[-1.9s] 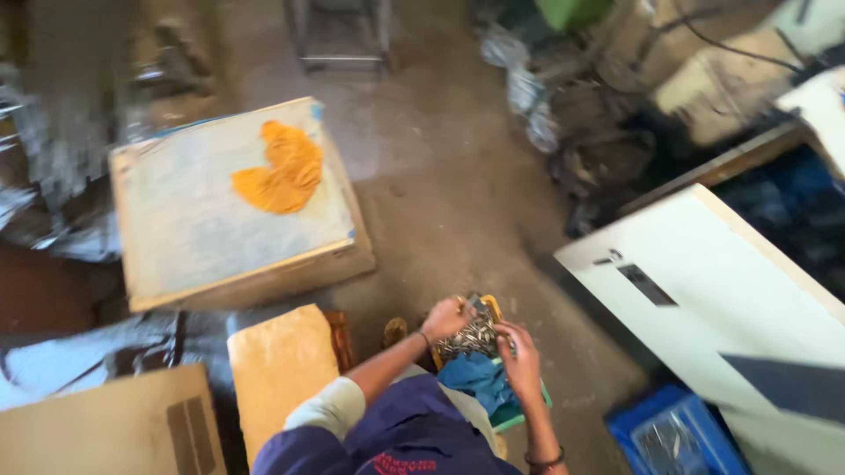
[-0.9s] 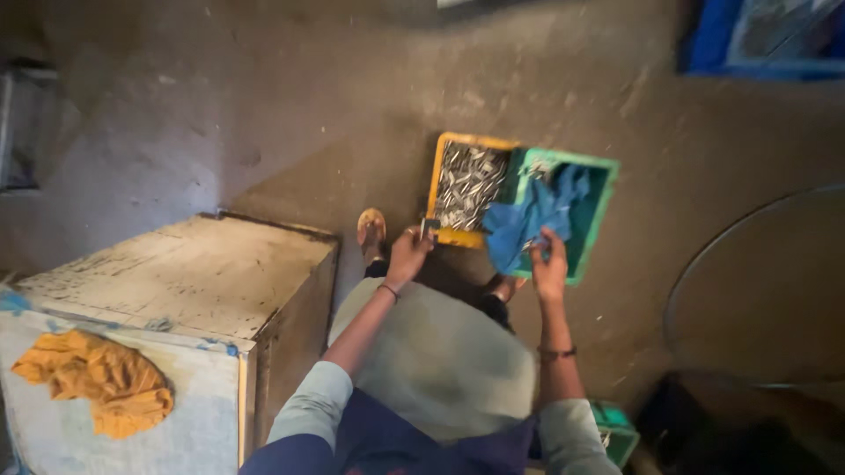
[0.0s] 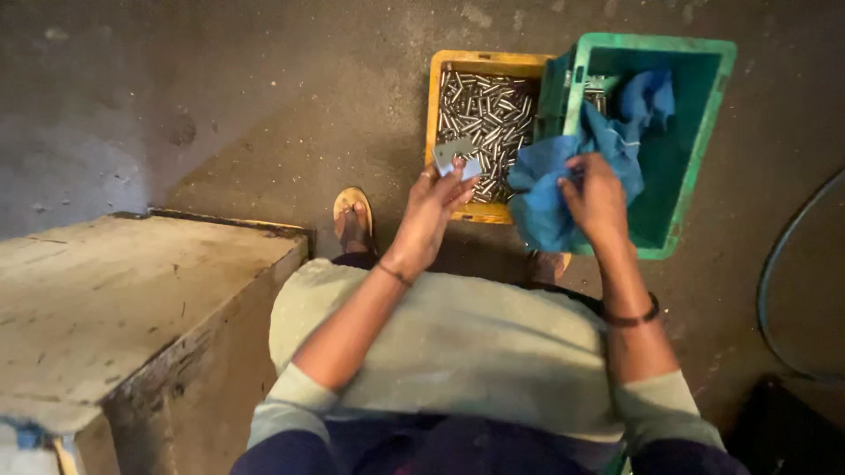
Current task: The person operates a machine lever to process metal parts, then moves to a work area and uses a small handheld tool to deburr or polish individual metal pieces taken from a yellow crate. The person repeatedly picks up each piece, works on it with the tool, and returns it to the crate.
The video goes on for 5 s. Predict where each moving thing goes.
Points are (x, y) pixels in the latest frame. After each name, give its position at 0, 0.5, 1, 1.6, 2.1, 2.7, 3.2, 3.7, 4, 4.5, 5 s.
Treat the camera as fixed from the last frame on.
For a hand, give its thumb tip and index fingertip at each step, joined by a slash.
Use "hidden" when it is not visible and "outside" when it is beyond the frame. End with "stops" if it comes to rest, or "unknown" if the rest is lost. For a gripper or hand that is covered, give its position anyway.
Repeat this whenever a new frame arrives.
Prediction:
blue cloth: (581, 165) (507, 214) (480, 228) outside outside (51, 462) stops
slotted metal gauge plate: (457, 158) (470, 166) hidden hidden outside (379, 207) (493, 137) (502, 130) (495, 124) (493, 121) (508, 122)
handful of metal pins: hidden hidden hidden hidden hidden hidden hidden hidden (611, 149) (698, 164) (523, 166)
left hand: (455, 173)/(459, 162) (472, 172)/(470, 158) (484, 252)/(440, 193) outside outside (402, 224)/(416, 212) (491, 144)/(501, 135) (483, 117)/(497, 136) (472, 106)/(490, 128) (474, 107)/(489, 120) (491, 133)/(519, 138)
right hand: (562, 185)/(573, 166) (486, 261)/(490, 252) (499, 236)/(504, 209) (505, 221)/(502, 206) (483, 235)/(479, 213) (578, 154)/(588, 129) (548, 155)/(572, 112) (551, 150)/(571, 135) (599, 130)/(605, 124) (758, 145)/(740, 139) (563, 168)/(542, 164)

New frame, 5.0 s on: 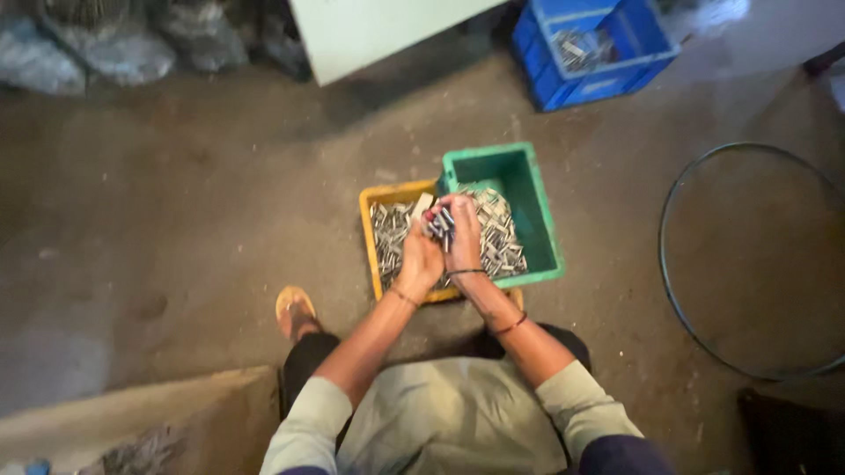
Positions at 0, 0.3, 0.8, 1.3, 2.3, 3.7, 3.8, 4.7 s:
slotted metal gauge plate: (422, 207) (416, 197) (412, 217) (413, 227) (399, 215) (407, 222) (411, 224) (412, 231)
handful of metal pins: (440, 223) (427, 231) (406, 245) (400, 249) (396, 241) (399, 246) stops
small metal pin: hidden hidden (453, 203) (424, 226) hidden hidden hidden hidden
small metal pin: hidden hidden hidden hidden hidden hidden (398, 249) (422, 232)
left hand: (414, 218)/(433, 215) (399, 213)/(418, 214) (390, 215)/(405, 229) (391, 215)/(403, 238) (373, 215)/(394, 227) (384, 215)/(401, 231) (389, 218)/(406, 230) (390, 212)/(400, 237)
right hand: (459, 202)/(446, 206) (414, 229)/(405, 228) (461, 194)/(445, 200) (435, 224)/(426, 222) (401, 257)/(409, 241) (409, 260)/(403, 231) (404, 257)/(397, 235) (432, 230)/(426, 228)

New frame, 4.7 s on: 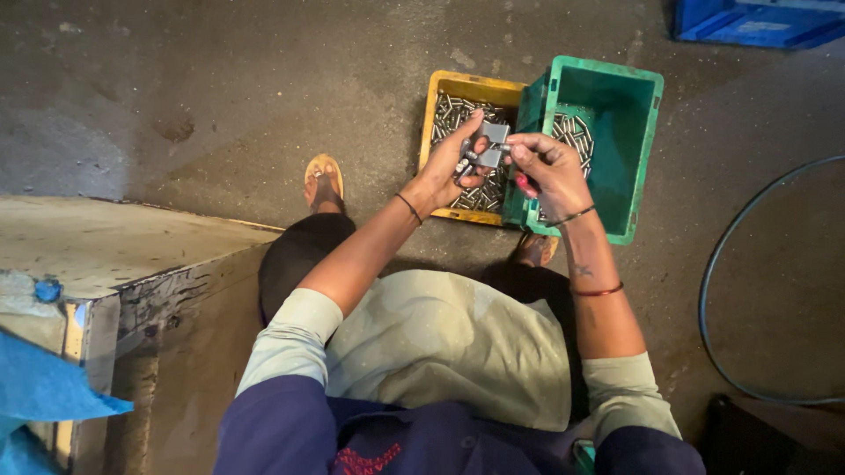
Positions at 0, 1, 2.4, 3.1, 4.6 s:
slotted metal gauge plate: (492, 142) (472, 109) (494, 142) (491, 137) (475, 122)
handful of metal pins: (467, 162) (462, 141) (471, 154) (471, 156) (457, 154)
left hand: (475, 110)/(475, 145) (450, 112)/(470, 120) (471, 106)/(475, 150) (470, 111)/(484, 140) (453, 96)/(466, 127)
right hand: (518, 150)/(509, 145) (458, 161)/(482, 144) (511, 145)/(501, 141) (480, 162)/(484, 129) (518, 139)/(513, 125)

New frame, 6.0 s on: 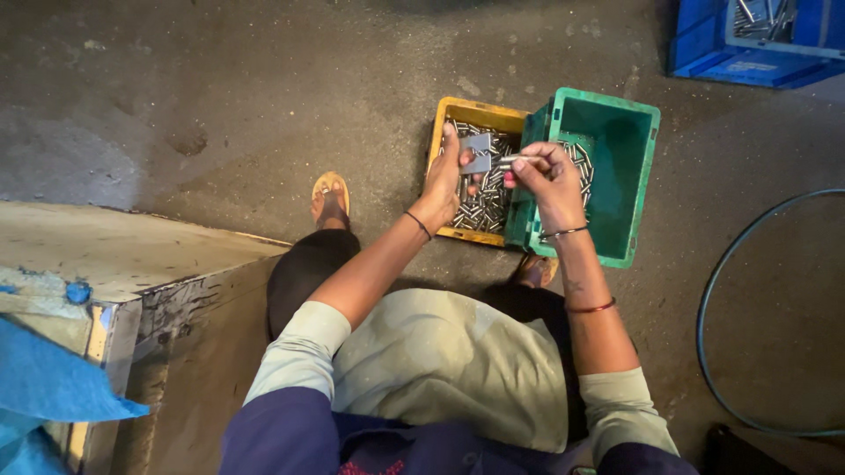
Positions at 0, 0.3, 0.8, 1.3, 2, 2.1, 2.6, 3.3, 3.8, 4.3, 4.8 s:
slotted metal gauge plate: (475, 152) (490, 164) (488, 166) (488, 162) (468, 143) (468, 139) (467, 144) (481, 148) (481, 143) (492, 163) (485, 154)
small metal pin: (516, 160) (511, 162) (503, 164) (499, 167) (506, 165) hidden hidden hidden hidden hidden hidden
small metal pin: hidden hidden hidden hidden hidden hidden (474, 179) (516, 161) hidden hidden hidden
small metal pin: hidden hidden hidden hidden hidden hidden hidden hidden (473, 175) (503, 164) (529, 167)
left hand: (449, 127)/(462, 162) (469, 129)/(475, 167) (470, 130)/(478, 167) (469, 122)/(475, 161) (443, 115)/(458, 147) (443, 122)/(461, 148) (434, 124)/(456, 154) (455, 115)/(466, 154) (446, 127)/(466, 158) (470, 125)/(468, 168) (456, 119)/(463, 164)
right hand: (518, 162)/(521, 152) (513, 168)/(512, 154) (500, 172)/(510, 163) (507, 174)/(504, 164) (510, 172)/(516, 158) (486, 182)/(494, 166) (488, 182)/(485, 173) (534, 158)/(518, 157) (477, 180)/(475, 172) (516, 166)/(512, 160) (536, 160)/(525, 160)

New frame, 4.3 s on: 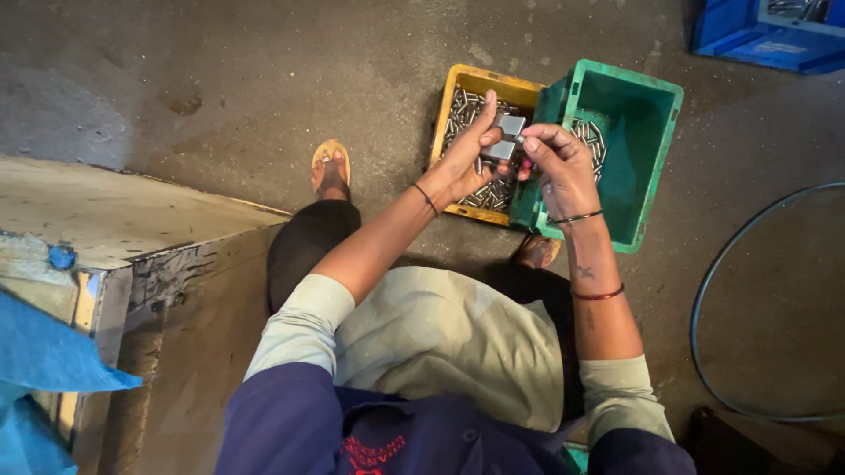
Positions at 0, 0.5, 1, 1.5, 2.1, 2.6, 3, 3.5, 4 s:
slotted metal gauge plate: (504, 137) (498, 127) (492, 119) (487, 125) (498, 135) (490, 121) (492, 124) (504, 140) (501, 136)
small metal pin: (516, 139) (543, 144) hidden hidden hidden hidden hidden hidden hidden
small metal pin: hidden hidden hidden (538, 126) (515, 141) hidden hidden hidden hidden
small metal pin: hidden hidden hidden hidden hidden hidden (528, 133) (511, 141) (507, 138)
left hand: (484, 94)/(479, 141) (470, 87)/(473, 137) (462, 100)/(482, 127) (458, 88)/(468, 131) (474, 90)/(479, 135) (455, 93)/(479, 127) (460, 86)/(467, 136) (485, 94)/(481, 142) (481, 93)/(495, 131)
right hand: (530, 142)/(526, 135) (552, 137)/(540, 136) (474, 167)/(483, 154) (541, 135)/(532, 124) (525, 144)/(518, 137) (478, 159)/(502, 139) (538, 137)/(530, 126) (522, 140)/(507, 138) (521, 141)/(512, 136)

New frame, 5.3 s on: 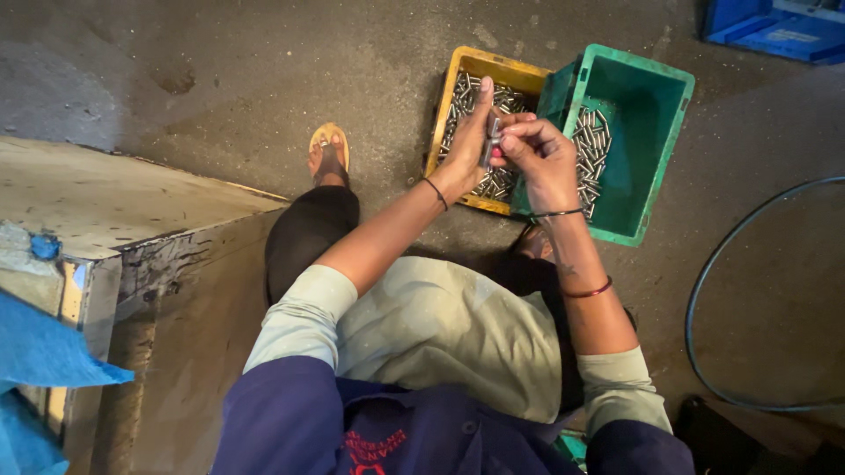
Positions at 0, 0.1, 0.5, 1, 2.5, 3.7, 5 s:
slotted metal gauge plate: (490, 139) (487, 139) (478, 130) (480, 129) (505, 139) (498, 139) (510, 112)
small metal pin: (496, 139) (492, 141) (511, 147) (500, 130) hidden hidden hidden
left hand: (481, 82)/(497, 127) (480, 82)/(494, 127) (468, 76)/(488, 109) (473, 75)/(495, 114) (501, 88)/(503, 126) (497, 91)/(494, 133) (486, 104)/(500, 120)
right hand: (508, 140)/(510, 134) (503, 139)/(504, 135) (536, 131)/(522, 139) (500, 142)/(508, 125) (616, 110)/(618, 101) (525, 194)/(537, 171) (646, 156)/(636, 152)

